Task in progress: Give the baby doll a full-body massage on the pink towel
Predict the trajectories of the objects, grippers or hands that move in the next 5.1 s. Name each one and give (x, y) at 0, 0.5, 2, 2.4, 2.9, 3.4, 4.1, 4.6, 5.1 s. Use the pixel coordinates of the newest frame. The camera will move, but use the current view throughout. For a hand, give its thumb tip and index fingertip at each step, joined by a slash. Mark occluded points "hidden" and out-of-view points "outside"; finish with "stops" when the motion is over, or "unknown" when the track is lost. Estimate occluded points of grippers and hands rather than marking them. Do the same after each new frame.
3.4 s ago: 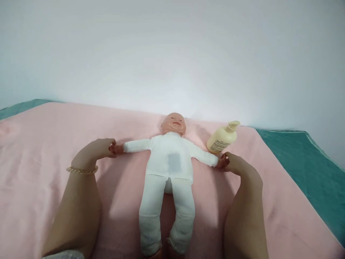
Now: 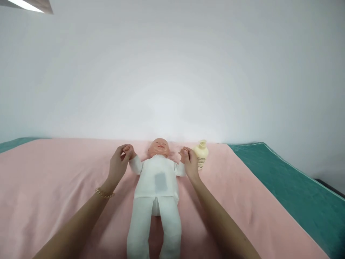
left hand: (131, 150)/(130, 147) (141, 148)/(142, 151) (122, 186)/(111, 170) (133, 146)/(134, 144) (141, 147)/(142, 148) (132, 163)/(125, 157) (124, 201)/(119, 191) (125, 156)/(121, 152) (142, 149)/(142, 152)
right hand: (185, 150)/(183, 148) (173, 147)/(171, 152) (187, 186)/(184, 175) (181, 151)/(179, 147) (178, 148)/(176, 150) (181, 164)/(182, 156) (181, 200)/(184, 183) (183, 159)/(183, 154) (176, 147)/(172, 150)

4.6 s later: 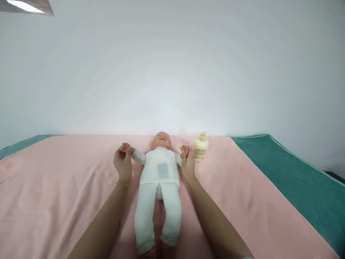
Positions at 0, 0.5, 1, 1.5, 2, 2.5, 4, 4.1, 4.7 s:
left hand: (129, 148)/(126, 145) (145, 143)/(146, 146) (139, 144)/(136, 139) (126, 176)/(119, 171) (116, 174)/(116, 173) (114, 165)/(116, 165) (120, 166)/(117, 162) stops
right hand: (184, 151)/(184, 146) (178, 140)/(175, 143) (181, 147)/(180, 142) (187, 178)/(187, 170) (198, 173)/(199, 168) (205, 163)/(201, 164) (198, 162)/(201, 164) (201, 161)/(201, 164) (200, 163)/(203, 162)

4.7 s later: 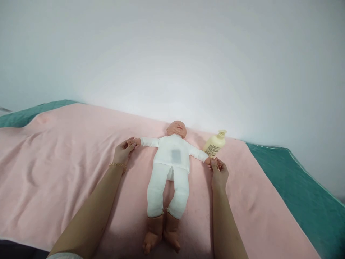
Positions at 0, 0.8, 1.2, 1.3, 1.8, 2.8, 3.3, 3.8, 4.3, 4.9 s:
left hand: (136, 143)/(134, 137) (135, 142)/(134, 138) (137, 142)/(135, 139) (135, 141)/(135, 139) (135, 142)/(133, 137) (138, 143)/(135, 139) (132, 141)/(133, 138) (127, 145)/(124, 140) (148, 255)/(142, 227) (135, 233)/(130, 206)

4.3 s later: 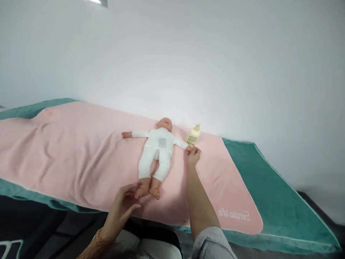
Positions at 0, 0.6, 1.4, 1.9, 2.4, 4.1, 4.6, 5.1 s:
left hand: (138, 199)/(134, 184) (130, 181)/(126, 170) (151, 137)/(152, 135) (142, 160)/(145, 153) (136, 187)/(139, 177) (138, 168)/(143, 162) unknown
right hand: (195, 148)/(194, 147) (194, 144)/(194, 144) (166, 147)/(161, 142) (191, 141)/(192, 141) (195, 144)/(194, 148) (186, 147)/(187, 147) (193, 150)/(190, 154) (188, 145)/(189, 144)

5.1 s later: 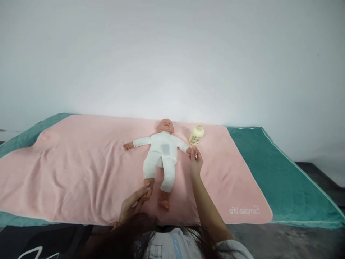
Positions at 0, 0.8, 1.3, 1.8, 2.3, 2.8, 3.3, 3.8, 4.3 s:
left hand: (145, 192)/(149, 185) (151, 169)/(152, 162) (144, 198)/(150, 194) (143, 202)/(147, 195) (145, 168)/(146, 160) (146, 166)/(147, 157) (142, 200)/(147, 193) (142, 202)/(148, 195) (149, 173)/(152, 165)
right hand: (192, 150)/(194, 146) (177, 151)/(177, 144) (199, 148)/(196, 151) unknown

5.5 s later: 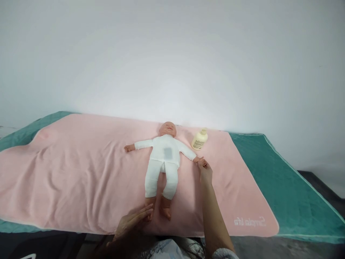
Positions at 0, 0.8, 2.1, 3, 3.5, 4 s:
left hand: (145, 219)/(152, 210) (157, 163)/(158, 156) (145, 203)/(151, 197) (152, 178)/(154, 171) (145, 212)/(153, 205) (136, 198)/(142, 190)
right hand: (199, 159)/(201, 158) (170, 160)/(165, 153) (197, 153)/(198, 151) (182, 154)/(183, 147) (202, 155)/(202, 155) (195, 174)/(201, 165)

